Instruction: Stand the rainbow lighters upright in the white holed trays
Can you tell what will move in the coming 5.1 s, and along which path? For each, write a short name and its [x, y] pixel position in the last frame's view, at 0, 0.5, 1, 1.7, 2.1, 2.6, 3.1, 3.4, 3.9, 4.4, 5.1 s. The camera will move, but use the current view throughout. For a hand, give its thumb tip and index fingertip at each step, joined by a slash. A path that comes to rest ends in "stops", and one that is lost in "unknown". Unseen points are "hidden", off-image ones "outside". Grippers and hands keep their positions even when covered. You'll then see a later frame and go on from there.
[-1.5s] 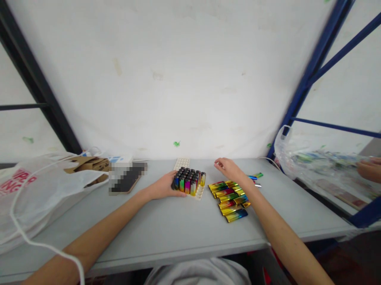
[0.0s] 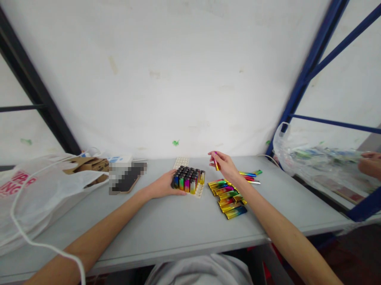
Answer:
magenta-gold rainbow lighter: [215, 162] [215, 163] [214, 163] [205, 172] [201, 180] stops
green-gold rainbow lighter: hidden hidden hidden hidden hidden hidden hidden hidden [223, 179] [218, 163] [216, 163]
right hand: [211, 153]/[209, 155] [207, 159]/[213, 169] [206, 161]/[212, 170] [200, 167]/[205, 174] [199, 174]/[201, 174] [217, 156]/[220, 164] [220, 182]/[219, 180] [221, 187]/[218, 183] [221, 187]/[220, 184] [216, 156]/[217, 160] [209, 159]/[216, 168]

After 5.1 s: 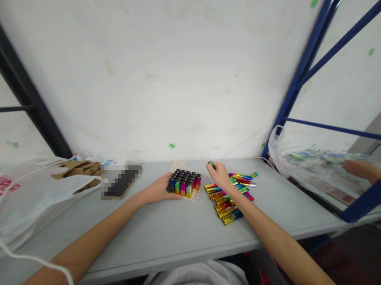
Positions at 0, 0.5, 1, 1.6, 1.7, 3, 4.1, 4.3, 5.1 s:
green-gold rainbow lighter: [213, 166] [213, 165] [202, 184] [199, 186] stops
green-gold rainbow lighter: [253, 175] [253, 175] [253, 175] [253, 175] [253, 175] [252, 175] [213, 167] [213, 168] [210, 169]
right hand: [205, 163]/[213, 172] [205, 161]/[208, 168] [197, 179]/[197, 180] [198, 190]/[198, 186] [196, 188]/[196, 183] [256, 178]/[248, 174] [203, 163]/[213, 173] [206, 167]/[213, 176] [202, 166]/[209, 175]

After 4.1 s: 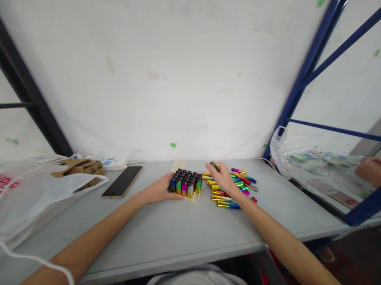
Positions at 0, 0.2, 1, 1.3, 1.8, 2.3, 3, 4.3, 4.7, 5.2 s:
green-gold rainbow lighter: [215, 167] [215, 168] [212, 169] [208, 183] [198, 190] stops
blue-gold rainbow lighter: [250, 179] [250, 179] [250, 179] [250, 179] [250, 179] [250, 179] [250, 179] [213, 169] [214, 173] [213, 173]
right hand: [205, 163]/[215, 174] [208, 167]/[215, 176] [204, 166]/[211, 175] [203, 176]/[204, 181] [195, 189]/[194, 183] [197, 190]/[194, 180] [241, 169]/[240, 167] [210, 163]/[209, 171] [206, 170]/[214, 179] [205, 172]/[212, 179]

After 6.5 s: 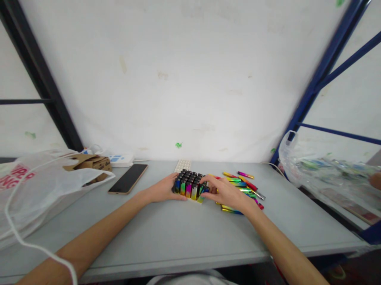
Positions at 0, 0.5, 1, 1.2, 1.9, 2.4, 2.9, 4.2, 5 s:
white holed tray filled with lighters: [190, 191] [191, 190] [191, 176] [200, 163] [207, 161] stops
white holed tray: [183, 165] [183, 165] [183, 165] [183, 165] [183, 165] [181, 169] [200, 187] [207, 179] [203, 187]
blue-gold rainbow lighter: [205, 192] [200, 192] [203, 176] [210, 161] [216, 160] stops
green-gold rainbow lighter: hidden hidden hidden hidden hidden hidden hidden [213, 162] [210, 169]
left hand: [186, 199]/[189, 178] [187, 199]/[188, 175] [190, 187]/[187, 158] [199, 172]/[193, 148] [196, 165]/[192, 151] [183, 182]/[180, 179] [185, 195]/[188, 185] [199, 202]/[195, 185] [199, 202]/[195, 185]
right hand: [202, 195]/[199, 187] [197, 208]/[202, 165] [201, 188]/[205, 153] [207, 173]/[210, 144] [221, 160]/[220, 152] [234, 164]/[231, 162] [233, 180]/[231, 177] [204, 158]/[209, 170] [203, 165]/[208, 175]

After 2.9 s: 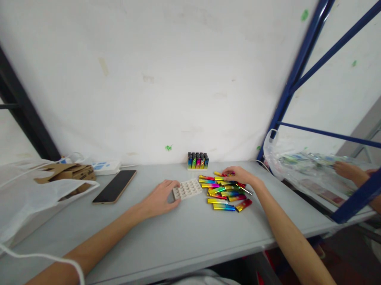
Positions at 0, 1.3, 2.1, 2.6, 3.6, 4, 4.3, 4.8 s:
white holed tray: [188, 189] [196, 183] [193, 190] [193, 192] [195, 191] [196, 191] [195, 191] [194, 193]
green-gold rainbow lighter: hidden [202, 158] [199, 169] [188, 179] stops
red-gold rainbow lighter: hidden hidden hidden [220, 176] [219, 172] [209, 164] [206, 170] [202, 169]
left hand: [177, 199]/[180, 189] [192, 204]/[187, 188] [192, 204]/[187, 188] [190, 205]/[188, 187] [190, 203]/[188, 186] stops
right hand: [223, 179]/[222, 177] [194, 160]/[200, 171] [193, 167]/[199, 177] [186, 178]/[192, 182] [218, 173]/[217, 174] [206, 164]/[207, 165] [204, 163]/[202, 172] [197, 165]/[201, 174]

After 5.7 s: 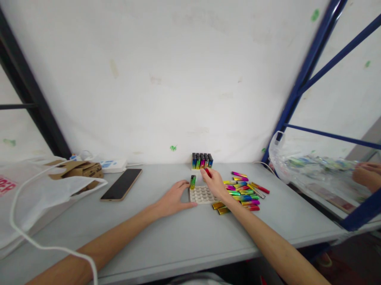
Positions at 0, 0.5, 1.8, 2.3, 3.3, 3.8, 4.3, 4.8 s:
red-gold rainbow lighter: [208, 173] [199, 179] [193, 185] stops
magenta-gold rainbow lighter: hidden hidden hidden [230, 186] [211, 166] [209, 173] [209, 175] [204, 178]
right hand: [201, 169]/[205, 177] [198, 176]/[203, 182] [197, 183]/[203, 186] [225, 186]/[224, 185] [209, 158]/[206, 160] [201, 170]/[207, 182] [201, 171]/[206, 181] [199, 175]/[204, 181]

